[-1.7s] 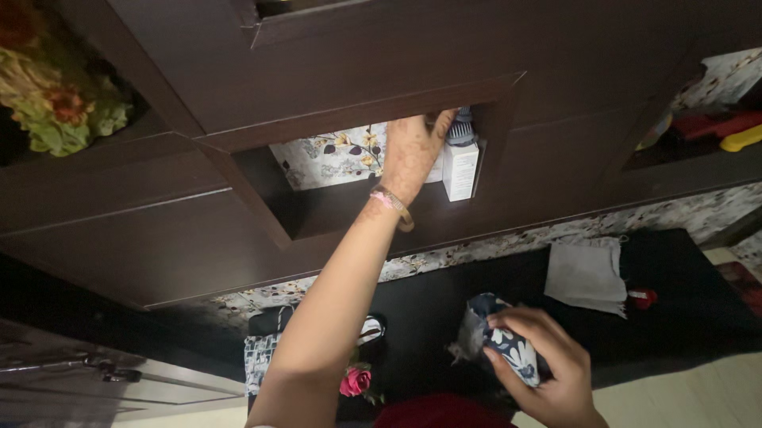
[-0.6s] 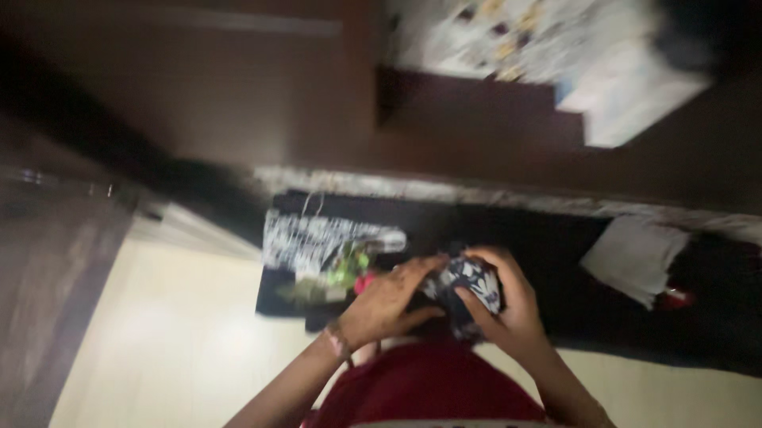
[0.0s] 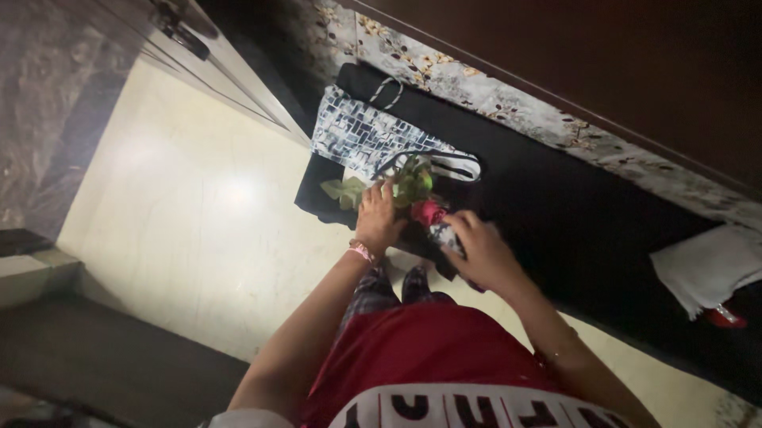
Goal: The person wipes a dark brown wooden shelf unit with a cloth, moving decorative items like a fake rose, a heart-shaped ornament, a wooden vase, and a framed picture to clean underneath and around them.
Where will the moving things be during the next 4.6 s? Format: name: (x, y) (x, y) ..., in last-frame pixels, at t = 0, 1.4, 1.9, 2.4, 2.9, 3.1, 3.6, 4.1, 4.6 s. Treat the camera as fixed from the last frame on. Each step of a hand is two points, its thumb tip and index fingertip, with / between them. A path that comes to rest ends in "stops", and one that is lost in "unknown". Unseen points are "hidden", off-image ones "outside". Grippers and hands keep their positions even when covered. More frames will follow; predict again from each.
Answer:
navy floral cloth: (450, 240) (515, 244) (508, 228) (467, 234) stops
pink artificial rose arrangement: (413, 194) (473, 183) (426, 174) (319, 198) (283, 197) (302, 176) (429, 189) (435, 217) (450, 229)
green artificial leaf sprig: (343, 190) (343, 190) (360, 189) (378, 187) (396, 186) (436, 180) (583, 337) (494, 341) (674, 372)
left hand: (405, 219)/(391, 176) (453, 210)/(475, 186) (409, 212)/(401, 183) (327, 240)/(328, 229) (284, 230)/(304, 221) (310, 225)/(319, 200) (381, 232)/(396, 206) (374, 248)/(392, 224) (387, 259)/(388, 187)
right hand: (445, 249)/(446, 219) (504, 249)/(522, 209) (490, 234)/(485, 214) (400, 207)/(390, 189) (384, 188)/(386, 177) (418, 196)/(407, 184) (510, 281)/(524, 263) (472, 286)/(521, 256) (507, 231)/(549, 210)

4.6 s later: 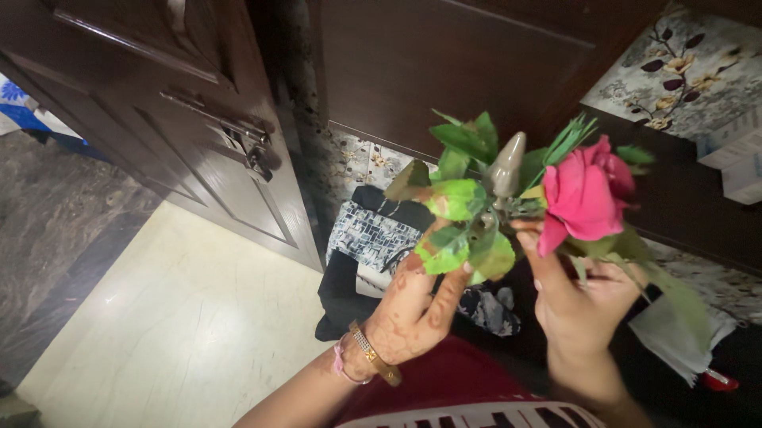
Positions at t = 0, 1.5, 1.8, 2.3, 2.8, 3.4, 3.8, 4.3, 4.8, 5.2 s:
pink artificial rose arrangement: (518, 196) (569, 209) (642, 236) (607, 265) (609, 251) (577, 269) (573, 262) (578, 258) (625, 250) (634, 246)
green artificial leaf sprig: (637, 267) (706, 347) outside outside (740, 362) outside outside outside (745, 300) (730, 285)
left hand: (460, 268)/(457, 220) (538, 266)/(540, 250) (599, 292)/(567, 224) (585, 293)/(572, 247) (571, 282)/(598, 262) (548, 307)/(565, 299) (549, 298)/(565, 279) (551, 297)/(564, 294) (585, 278)/(592, 269) (617, 287)/(606, 260)
right hand: (530, 239)/(551, 220) (604, 309)/(628, 270) (658, 321)/(627, 306) (727, 336)/(675, 319) (696, 336)/(681, 308) outside/(719, 266) outside/(747, 265) (735, 264)/(729, 247) (690, 273)/(694, 262) (670, 283)/(685, 250)

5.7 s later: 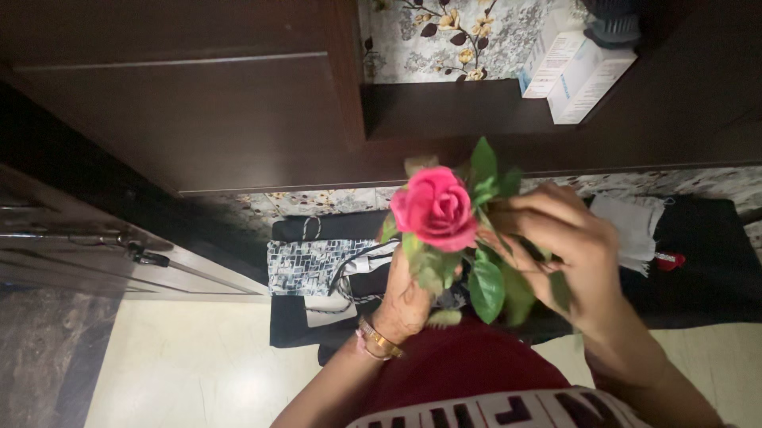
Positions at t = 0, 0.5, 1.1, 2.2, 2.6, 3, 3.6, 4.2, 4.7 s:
navy floral cloth: (447, 298) (447, 298) (447, 298) (447, 298) (430, 287) (418, 296) (492, 245) hidden hidden
pink artificial rose arrangement: (450, 226) (449, 171) (453, 78) (432, 96) stops
green artificial leaf sprig: (524, 276) (525, 202) (515, 101) (503, 111) hidden hidden hidden hidden hidden
left hand: (427, 268)/(452, 231) (415, 200)/(429, 169) (422, 121)/(420, 92) (436, 208)/(425, 152) (420, 293)/(419, 260) (409, 320)/(402, 285) (462, 262)/(449, 240) (574, 158)/(587, 34) unknown
right hand: (488, 244)/(494, 223) (505, 197)/(561, 111) (445, 162)/(452, 131) (448, 200)/(454, 146) (437, 297)/(434, 263) (427, 311)/(424, 294) (508, 263)/(515, 207) unknown

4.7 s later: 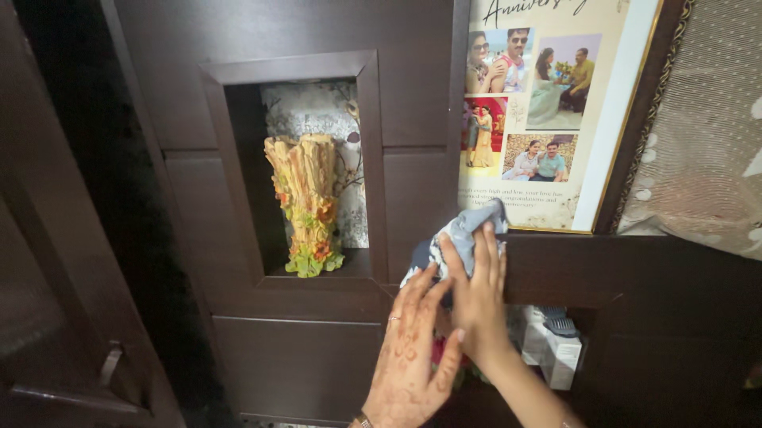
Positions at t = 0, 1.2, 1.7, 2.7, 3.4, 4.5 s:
navy floral cloth: (458, 244) (412, 182) (557, 202) outside hidden (377, 412)
red fuzzy heart ornament: hidden outside outside outside (338, 373) outside
left hand: (458, 336)/(444, 278) (429, 286)/(389, 238) (467, 301)/(447, 243) (444, 237)/(444, 207) (398, 373)/(371, 305) outside
right hand: (437, 292)/(446, 237) (413, 237)/(386, 186) (541, 240)/(533, 189) outside (430, 423)/(406, 396) (402, 414)/(407, 371)

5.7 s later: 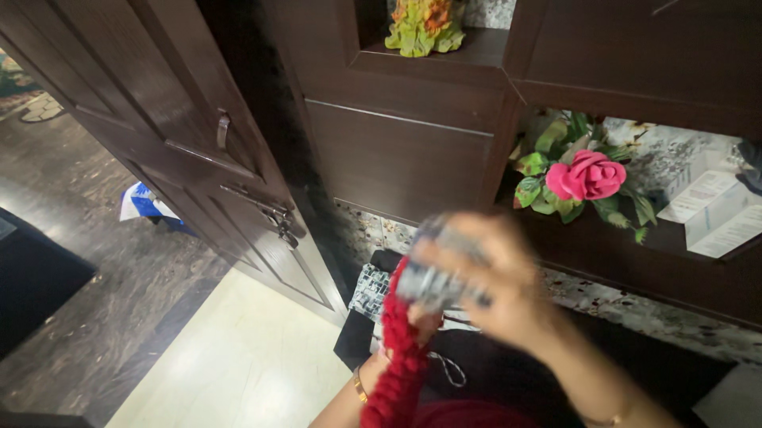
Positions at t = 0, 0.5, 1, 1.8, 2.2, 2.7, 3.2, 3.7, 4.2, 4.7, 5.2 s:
navy floral cloth: (441, 267) (498, 232) (459, 316) (519, 259) (503, 306) (501, 288) (526, 222) (522, 242) (517, 292) (536, 282) (527, 271)
red fuzzy heart ornament: (399, 351) (416, 331) (422, 267) (450, 254) (456, 245) (465, 256) (462, 294) (449, 280) (435, 267) (427, 248) (418, 245)
left hand: (435, 295)/(428, 273) (419, 248)/(422, 252) (406, 256)/(390, 230) (414, 304)/(425, 304) (390, 293)/(417, 290) (433, 307)/(454, 248) (421, 315)/(445, 268) (436, 287)/(444, 277) (392, 261)/(404, 240) (374, 243)/(389, 231) (372, 251)/(390, 240)
right hand: (430, 303)/(408, 280) (493, 251)/(490, 210) (449, 310)/(441, 286) (512, 249)/(515, 215) (505, 299)/(501, 225) (496, 276)/(511, 228) (522, 243)/(500, 212) (524, 236)/(524, 199) (518, 275)/(507, 239) (533, 282)/(527, 253) (537, 265)/(544, 231)

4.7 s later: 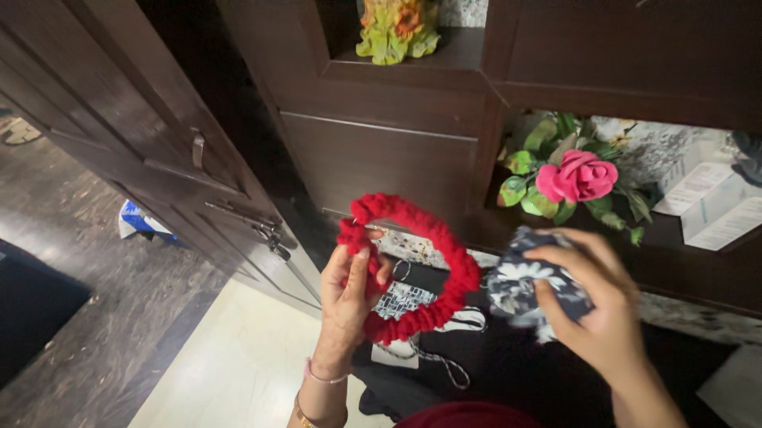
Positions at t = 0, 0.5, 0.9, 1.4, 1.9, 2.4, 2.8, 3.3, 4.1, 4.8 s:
navy floral cloth: (536, 283) (525, 274) (503, 267) (487, 314) (474, 367) (481, 323) (417, 231) outside (422, 246) (495, 279)
red fuzzy heart ornament: (411, 269) (377, 293) (345, 330) (390, 292) (410, 327) (386, 298) (386, 298) hidden hidden hidden
wooden vase with flower carvings: (398, 29) (398, 29) (398, 29) (398, 29) (398, 29) (398, 29) (398, 29) outside (376, 186) (338, 271)
left hand: (365, 249)/(380, 235) (362, 260)/(380, 246) (360, 267)/(381, 258) (393, 274)/(400, 273) (408, 332)/(405, 323) (391, 283)/(396, 277) (379, 203)/(384, 180) outside (395, 248)/(356, 187) (332, 267)/(325, 210)
right hand: (533, 283)/(525, 253) (536, 266)/(541, 231) (507, 257)/(513, 219) (490, 298)/(481, 284) (485, 353)/(477, 348) (489, 313)/(490, 296) (418, 219)/(411, 183) outside (420, 246)/(442, 195) (430, 278)/(452, 237)

